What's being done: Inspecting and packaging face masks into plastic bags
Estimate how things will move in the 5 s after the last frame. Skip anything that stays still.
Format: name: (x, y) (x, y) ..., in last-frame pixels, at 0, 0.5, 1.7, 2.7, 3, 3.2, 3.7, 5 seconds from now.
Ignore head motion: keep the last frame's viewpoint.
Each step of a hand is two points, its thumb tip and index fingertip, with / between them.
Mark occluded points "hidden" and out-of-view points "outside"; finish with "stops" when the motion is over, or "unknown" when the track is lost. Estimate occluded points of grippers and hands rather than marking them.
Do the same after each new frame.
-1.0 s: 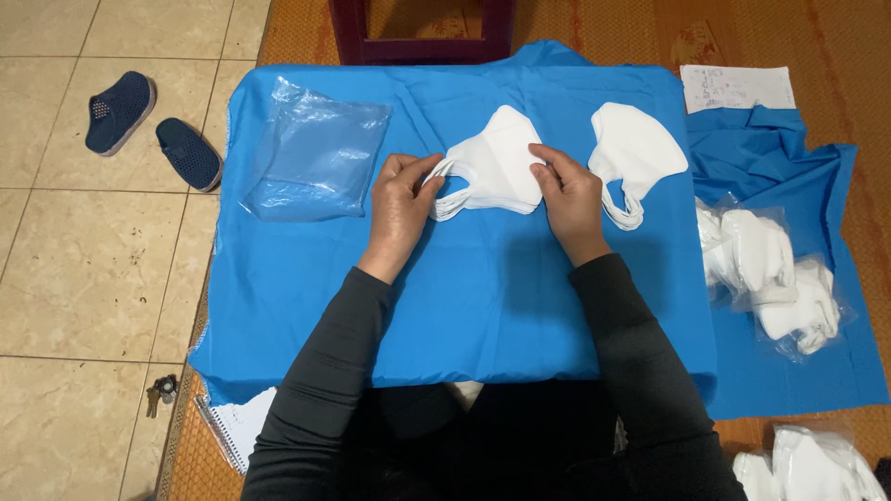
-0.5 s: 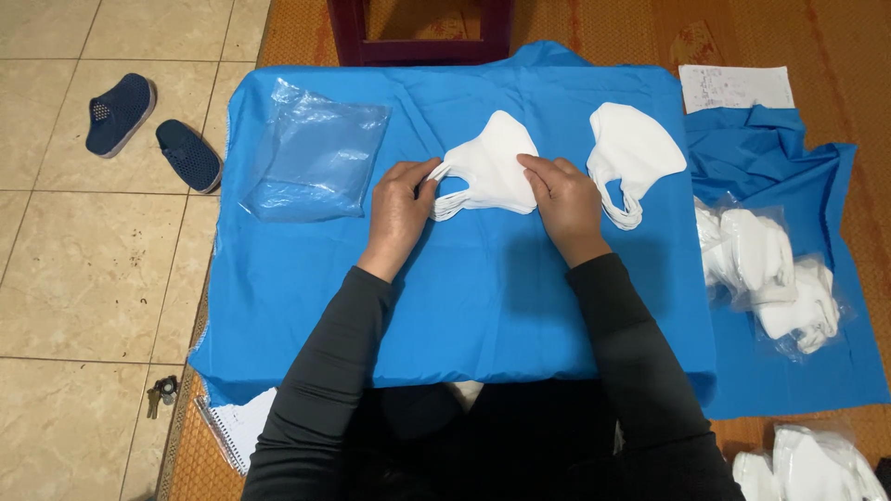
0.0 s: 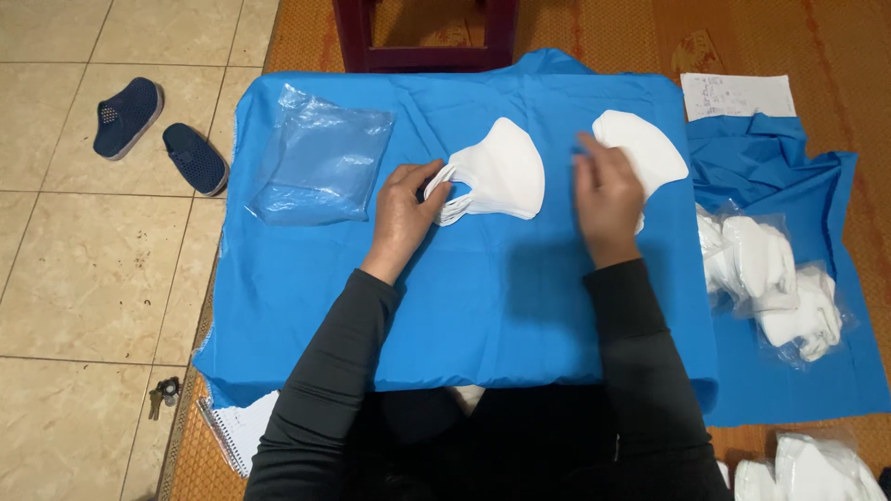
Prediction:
white face mask: (642, 150) (635, 150) (639, 131) (504, 157) (501, 163) stops
left hand: (446, 187)/(442, 163) (449, 177)/(438, 160) (447, 179)/(440, 158) (431, 169)/(427, 139) (440, 178)/(437, 155) (447, 183)/(438, 157) (439, 187)/(444, 166) (453, 177)/(438, 160)
right hand: (581, 155)/(578, 135) (640, 169)/(683, 139) (687, 143)/(690, 135) (549, 170)/(554, 137) (543, 176)/(540, 150) (540, 178)/(534, 152) (535, 178)/(523, 162) (652, 171)/(692, 139)

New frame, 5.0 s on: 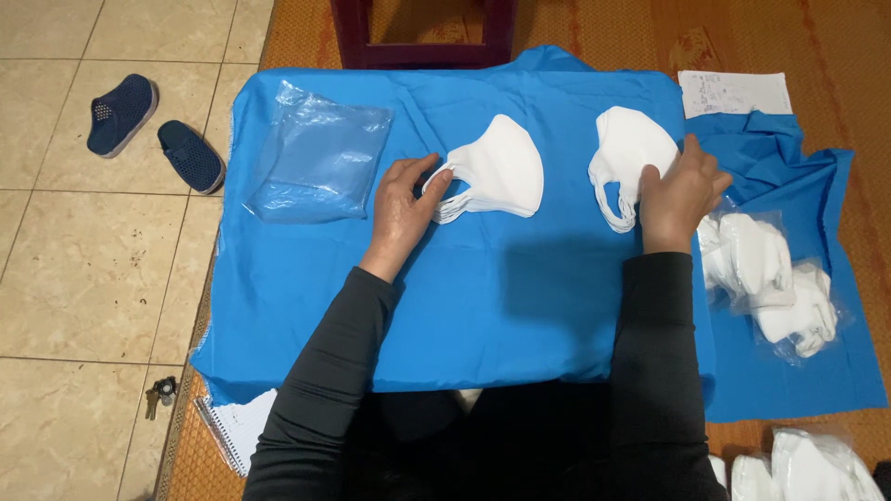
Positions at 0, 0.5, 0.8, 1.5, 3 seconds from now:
white face mask: (636, 149) (637, 146) (634, 146) (629, 145) (507, 148)
left hand: (453, 174)/(438, 158) (447, 175)/(439, 154) (447, 175)/(439, 154) (448, 176)/(438, 152) (432, 164)/(438, 136)
right hand: (652, 170)/(693, 137) (659, 174)/(682, 139) (671, 161)/(673, 152) (669, 142)/(674, 144) (550, 165)/(561, 130)

